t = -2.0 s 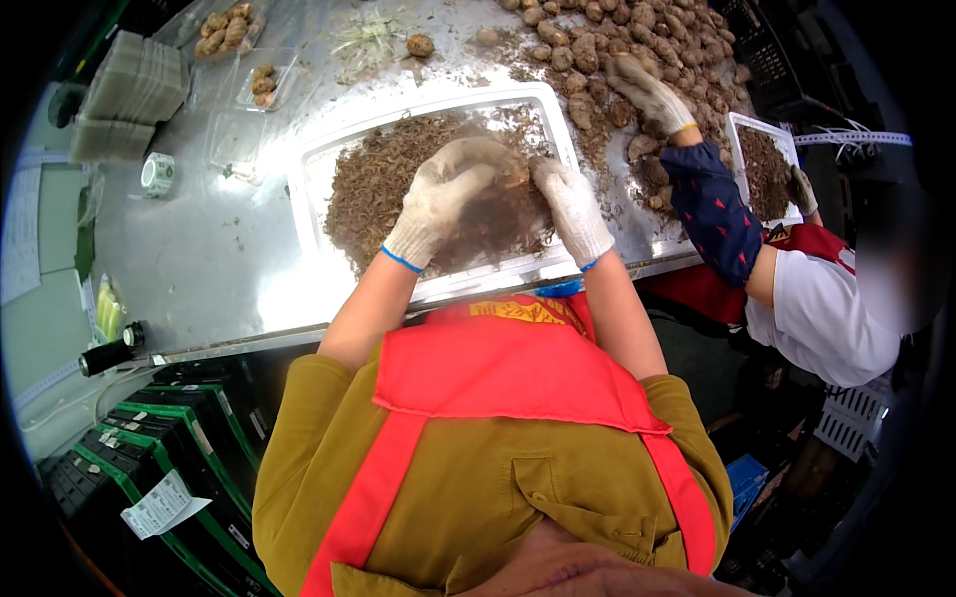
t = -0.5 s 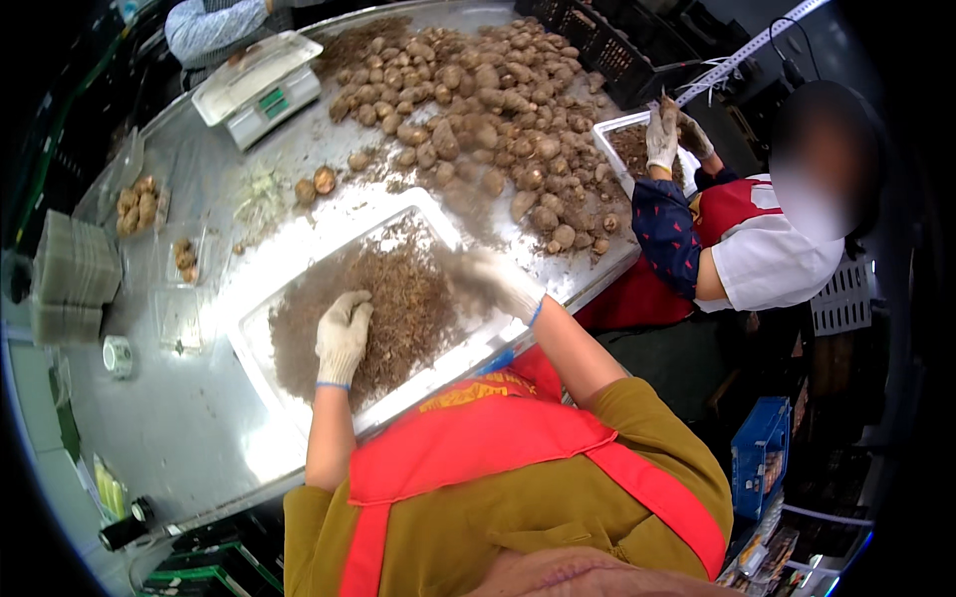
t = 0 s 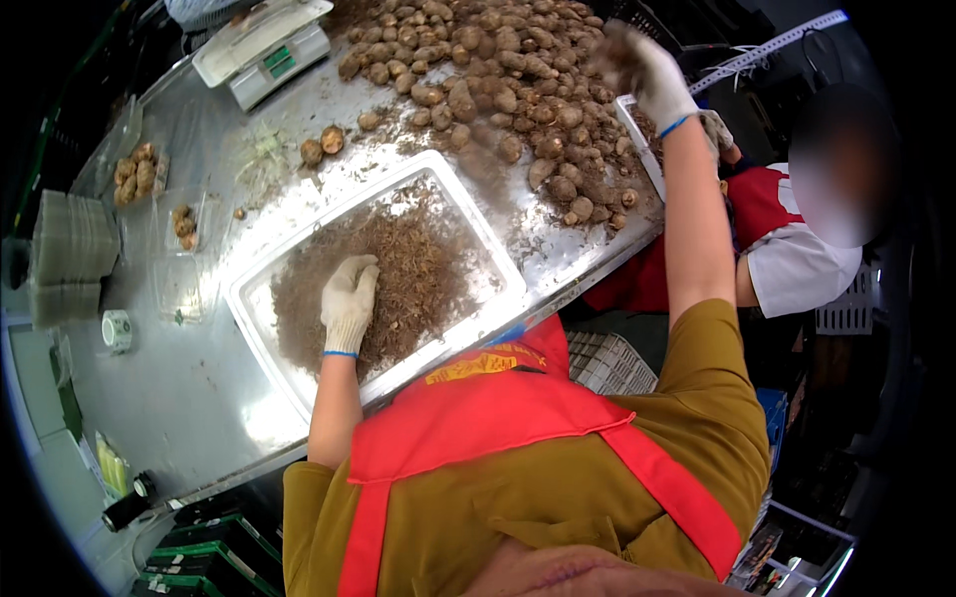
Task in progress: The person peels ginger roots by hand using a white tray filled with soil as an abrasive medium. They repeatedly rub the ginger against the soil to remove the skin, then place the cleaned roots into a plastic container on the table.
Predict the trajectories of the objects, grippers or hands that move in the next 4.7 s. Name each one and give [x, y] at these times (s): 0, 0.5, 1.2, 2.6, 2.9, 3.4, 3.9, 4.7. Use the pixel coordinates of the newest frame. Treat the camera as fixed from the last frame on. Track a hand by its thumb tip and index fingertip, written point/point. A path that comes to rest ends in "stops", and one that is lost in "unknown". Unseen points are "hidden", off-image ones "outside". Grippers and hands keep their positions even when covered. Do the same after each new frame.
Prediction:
brown root with an orange tip: [509, 149] [513, 146] [414, 215] [395, 251] [395, 268] [382, 254] stops
left hand: [372, 269]/[372, 260] [363, 268]/[365, 246] [403, 238]/[396, 213] [381, 249]/[391, 228] [376, 250]/[390, 233] [369, 241]/[367, 230] [385, 263]/[376, 233] [376, 270]/[367, 241]
right hand: [632, 37]/[609, 35] [516, 154]/[528, 137] [429, 233]/[422, 180] [430, 235]/[416, 214] [420, 267]/[408, 251] [414, 283]/[407, 280] [419, 253]/[410, 242] [412, 243]/[405, 228]

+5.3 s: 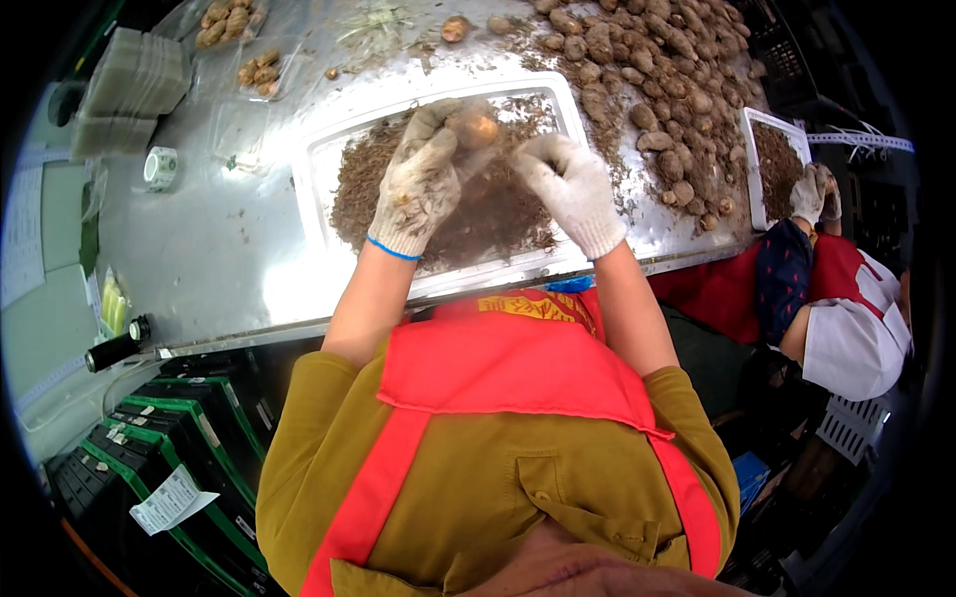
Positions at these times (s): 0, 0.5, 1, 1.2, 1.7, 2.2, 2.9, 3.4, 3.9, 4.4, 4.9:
brown root with an orange tip: [475, 127] [484, 137] [493, 136] [483, 130] [485, 142] [486, 137] [489, 135] [485, 138] [484, 139] [484, 139] [472, 132]
left hand: [451, 132]/[457, 105] [474, 148]/[480, 108] [475, 142]/[492, 117] [464, 137]/[486, 111] [492, 163]/[479, 115] [489, 156]/[481, 116] [480, 146]/[477, 115] [463, 138]/[481, 118] [491, 155]/[486, 123] [487, 155]/[483, 118] [457, 138]/[472, 116]
right hand: [513, 166]/[510, 157] [517, 140]/[510, 122] [533, 130]/[531, 126] [544, 135]/[537, 122] [510, 155]/[509, 140] [519, 147]/[514, 135] [523, 150]/[523, 134] [528, 156]/[524, 145] [513, 148]/[512, 132] [518, 153]/[518, 141] [539, 145]/[542, 127]

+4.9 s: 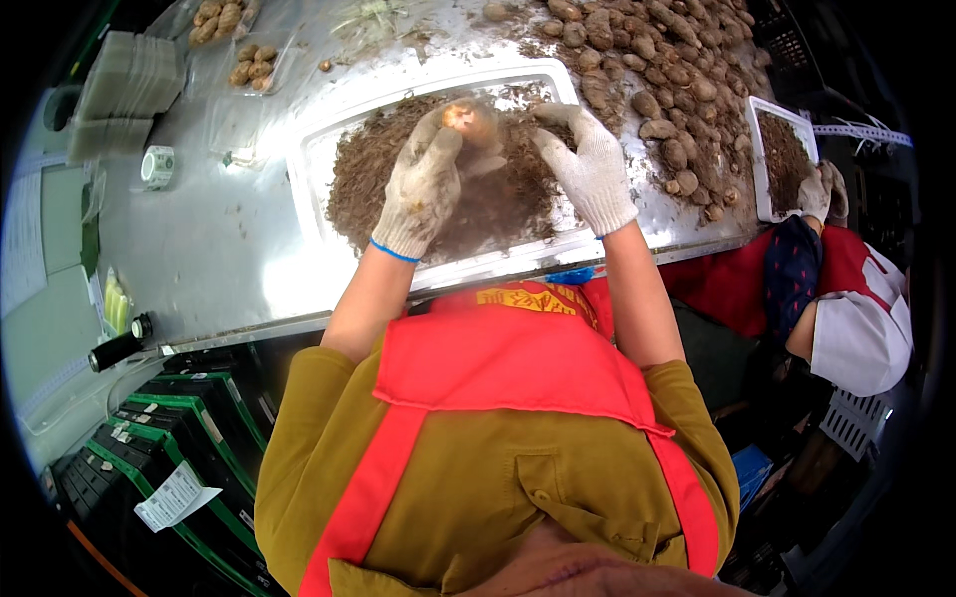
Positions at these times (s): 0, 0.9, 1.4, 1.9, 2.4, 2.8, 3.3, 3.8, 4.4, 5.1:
brown root with an orange tip: [468, 121] [481, 137] [480, 133] [481, 136] [483, 145] [488, 149] [488, 151] [480, 155] [484, 157] [492, 159]
left hand: [452, 128]/[468, 104] [493, 153]/[483, 105] [489, 150]/[485, 103] [490, 152]/[487, 109] [489, 159]/[489, 112] [495, 170]/[479, 99] [507, 185]/[477, 94] [503, 190]/[486, 97] [500, 196]/[483, 104] [493, 194]/[484, 105]
right hand: [538, 133]/[541, 115] [514, 136]/[512, 125] [515, 134]/[509, 118] [506, 142]/[505, 121] [517, 139]/[510, 123] [525, 139]/[520, 123] [525, 140]/[517, 122] [494, 170]/[491, 142] [503, 163]/[500, 149] [535, 133]/[533, 134]

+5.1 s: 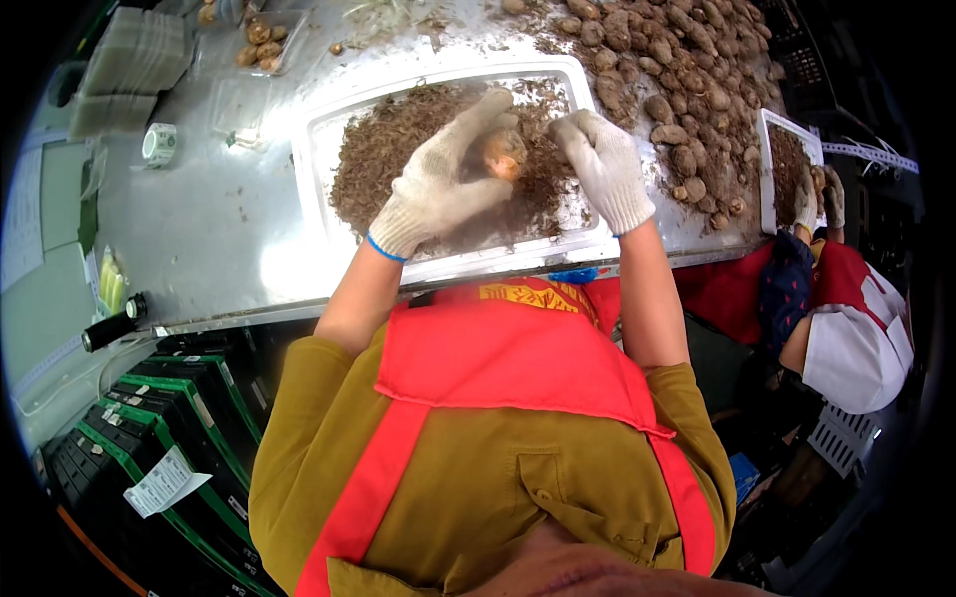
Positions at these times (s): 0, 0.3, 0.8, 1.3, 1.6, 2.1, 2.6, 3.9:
brown root with an orange tip: [503, 154] [504, 158] [506, 160] [526, 145] [511, 163] [518, 158] [543, 149] [502, 39]
left hand: [502, 190]/[499, 98] [502, 193]/[498, 104] [496, 188]/[503, 102] [503, 181]/[507, 106] [487, 145]/[496, 126] [494, 150]/[492, 161] [460, 131]/[461, 131] [452, 159]/[448, 124]
right hand: [549, 130]/[546, 130] [536, 140]/[535, 136] [545, 133]/[539, 128] [520, 174]/[532, 115] [511, 192]/[517, 132] [518, 178]/[516, 130] [566, 159]/[530, 121] [545, 190]/[550, 139]

